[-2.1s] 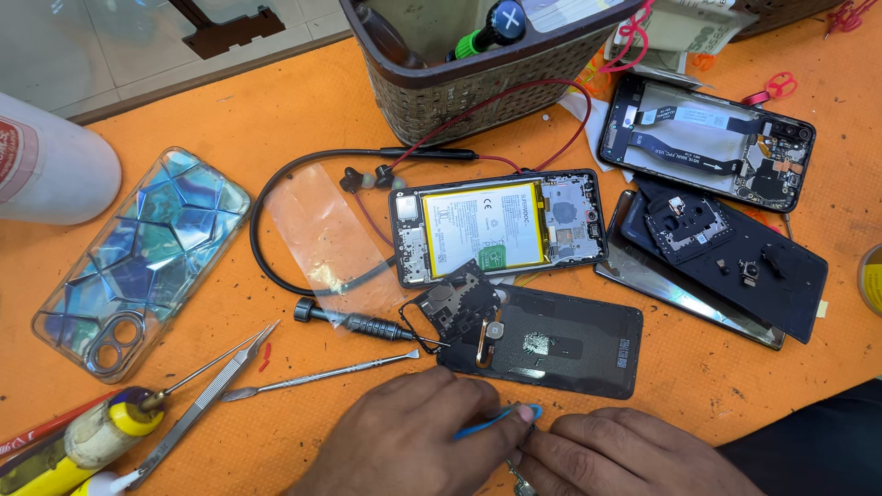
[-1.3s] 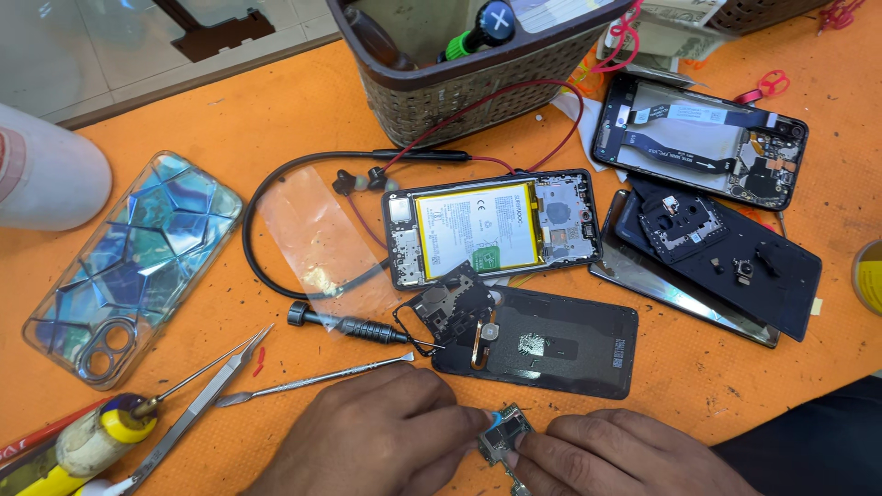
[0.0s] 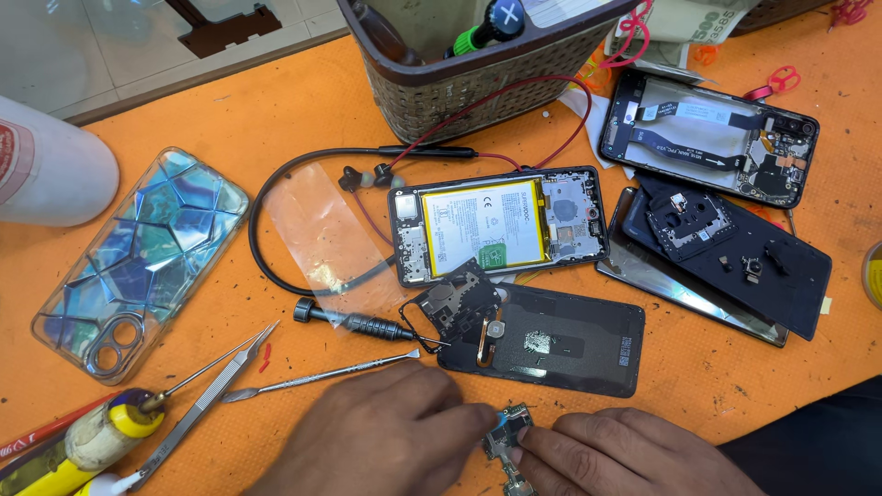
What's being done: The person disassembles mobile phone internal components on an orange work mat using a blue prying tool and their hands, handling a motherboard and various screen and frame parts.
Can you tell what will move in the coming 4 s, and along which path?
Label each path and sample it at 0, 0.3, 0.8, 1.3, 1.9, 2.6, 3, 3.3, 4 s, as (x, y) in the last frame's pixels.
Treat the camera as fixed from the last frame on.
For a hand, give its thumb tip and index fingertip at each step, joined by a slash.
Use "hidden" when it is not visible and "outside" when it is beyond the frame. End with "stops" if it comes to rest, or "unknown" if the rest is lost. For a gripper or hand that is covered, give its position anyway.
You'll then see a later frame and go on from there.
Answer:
blue toothbrush-like tool: (496, 423) (494, 422) (413, 435) (393, 440) (381, 435) (409, 449) (392, 435) (392, 422) (411, 441)
left hand: (469, 450)/(489, 420) (472, 448)/(495, 418) (478, 445)/(499, 415) (475, 444)/(486, 424) (461, 454)/(488, 429) (482, 477)/(501, 461) (482, 480)/(510, 449) (464, 473)/(497, 443) (480, 470)/(505, 450)
right hand: (551, 484)/(517, 459) (553, 485)/(519, 459) (561, 479)/(533, 455) (559, 486)/(531, 455) (560, 486)/(534, 458) (566, 481)/(544, 460) (569, 485)/(549, 464) (569, 488)/(549, 465) (565, 483)/(555, 447)

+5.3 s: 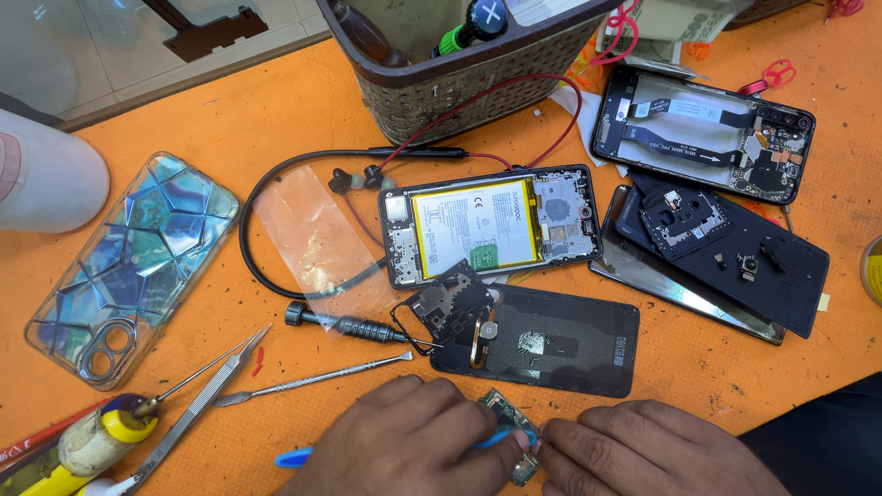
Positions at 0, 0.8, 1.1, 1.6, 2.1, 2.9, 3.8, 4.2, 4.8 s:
blue toothbrush-like tool: (404, 446) (468, 415) (466, 412) (485, 400) (453, 408) (468, 386) (389, 393) (398, 398) (388, 386)
small phone motherboard: (511, 431) (502, 432) (503, 432) (506, 434) (495, 432) (493, 428) (510, 429) stops
left hand: (476, 475)/(496, 448) (440, 459)/(458, 435) (451, 452)/(468, 430) (457, 444)/(469, 416) (400, 454)/(419, 425) (431, 431)/(460, 399) (488, 440)/(505, 418) (479, 445)/(507, 416) (479, 452)/(505, 420)
right hand: (557, 482)/(546, 447) (551, 481)/(535, 445) (554, 486)/(538, 450) (556, 485)/(537, 451) (556, 487)/(538, 448) (535, 471)/(542, 437) (559, 467)/(542, 454) (568, 468)/(545, 455) (572, 466)/(543, 453)

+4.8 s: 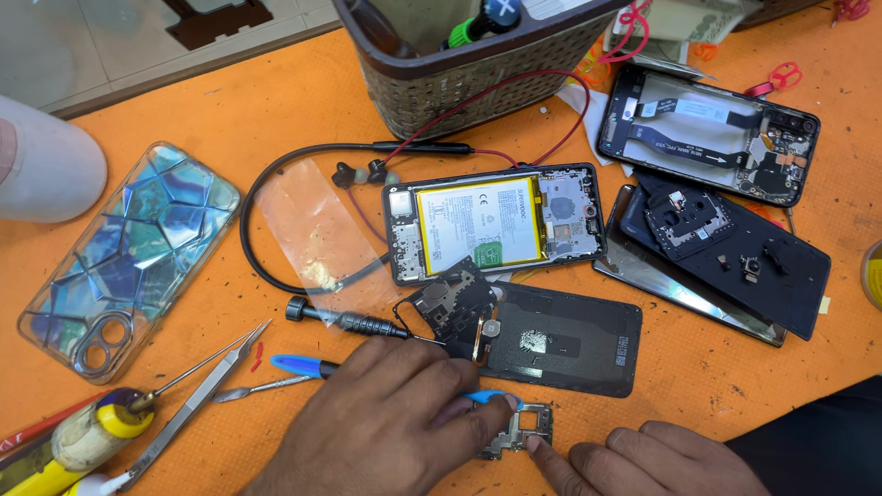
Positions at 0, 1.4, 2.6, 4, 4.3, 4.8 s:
blue toothbrush-like tool: (394, 382) (428, 366) (448, 395) (413, 400) (421, 413) (421, 417)
small phone motherboard: (515, 427) (523, 422) (536, 415) (517, 419) stops
left hand: (485, 449)/(511, 417) (517, 442)/(526, 425) (535, 459)/(548, 443) (497, 461)/(510, 449) (503, 463)/(521, 447) (515, 456)/(505, 452)
right hand: (575, 464)/(547, 451) (577, 459)/(565, 459) (584, 464)/(581, 465) (579, 469)/(563, 460) (580, 468)/(557, 458) (588, 479)/(565, 458)

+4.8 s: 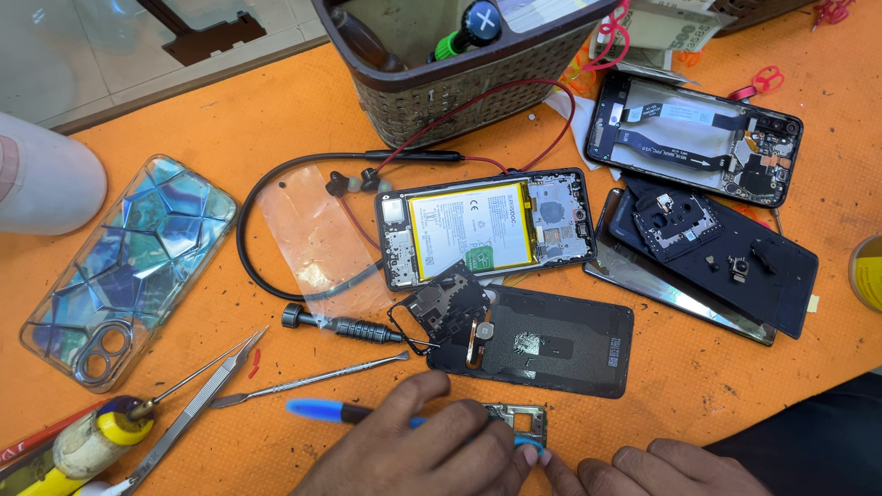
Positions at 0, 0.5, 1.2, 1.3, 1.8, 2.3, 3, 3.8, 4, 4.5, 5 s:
blue toothbrush-like tool: (416, 423) (406, 417) (412, 442) (403, 424) (398, 449) (480, 449) (390, 453) (433, 409) (416, 394) (434, 402) (437, 412)
small phone motherboard: (513, 423) (510, 422) (509, 425) (508, 424) (506, 430) (506, 430) (504, 427) (530, 420) (535, 438) (531, 424) (535, 419)
left hand: (509, 461)/(500, 457) (500, 468)/(512, 456) (521, 469)/(502, 456) (498, 467)/(514, 453) (507, 457)/(502, 458) (489, 465)/(483, 465) (474, 481)/(483, 464) (517, 466)/(536, 440) (510, 455)/(512, 437) (512, 466)/(525, 444) (528, 461)/(545, 439)

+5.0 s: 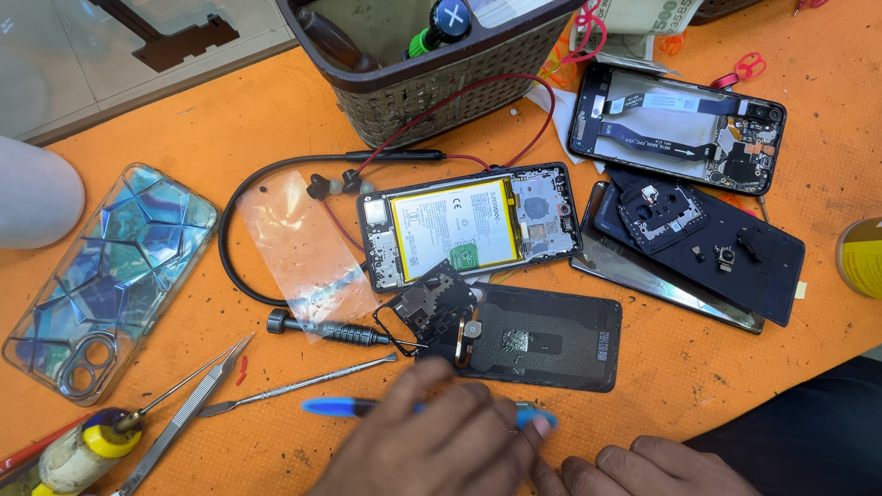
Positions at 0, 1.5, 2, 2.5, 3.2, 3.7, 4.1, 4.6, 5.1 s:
blue toothbrush-like tool: (423, 409) (423, 407) (411, 407) (401, 426) (345, 438) (358, 428) (355, 408) (356, 444) (358, 421)
small phone motherboard: (522, 413) hidden (523, 435) (501, 422) (486, 428) (487, 430) (485, 436) (505, 429) (505, 431)
left hand: (514, 455)/(531, 433) (503, 462)/(514, 431) (496, 462)/(506, 429) (516, 476)/(522, 448) (411, 494)/(438, 470) (415, 463)/(455, 427) (373, 448)/(429, 406) (421, 493)/(455, 460) (446, 470)/(450, 457)
right hand: (580, 471)/(562, 463) (582, 471)/(555, 458) (590, 470)/(551, 454) (593, 469)/(570, 431) (528, 465)/(521, 413) (533, 466)/(524, 410) (563, 456)/(527, 430) (540, 466)/(542, 414) (543, 484)/(545, 419)

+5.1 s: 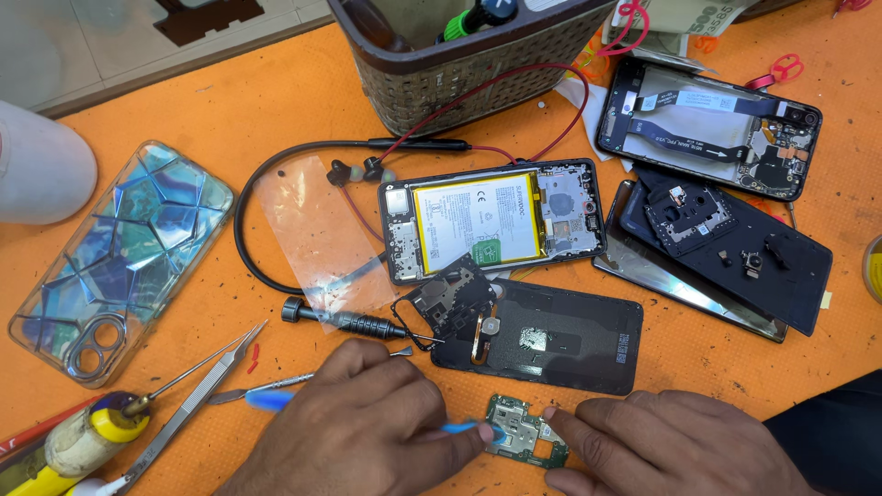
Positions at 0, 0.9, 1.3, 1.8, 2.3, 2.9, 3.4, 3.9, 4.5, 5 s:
blue toothbrush-like tool: (378, 416) (416, 406) (395, 392) (406, 404) (423, 427) (435, 425) (441, 427) (443, 454) (424, 460) (389, 458)
small phone motherboard: (524, 431) (532, 436) (523, 436) (528, 434) (528, 431) (537, 433) (538, 418) (526, 426) (519, 429) (513, 433)
left hand: (466, 468)/(470, 455) (504, 438)/(505, 430) (475, 438)/(502, 409) (493, 437)/(489, 433) (501, 449)/(511, 437) (529, 445)/(530, 430) (514, 450)/(535, 430) (540, 458)/(523, 452) (505, 486)/(518, 475) outside/(471, 485)
right hand: (560, 486)/(563, 421) (575, 474)/(576, 442) (566, 473)/(575, 436) (571, 479)/(568, 441) (563, 469)/(565, 428) (583, 466)/(563, 452) (602, 479)/(561, 451) (610, 483)/(563, 429) (610, 481)/(567, 428) (593, 471)/(565, 434)

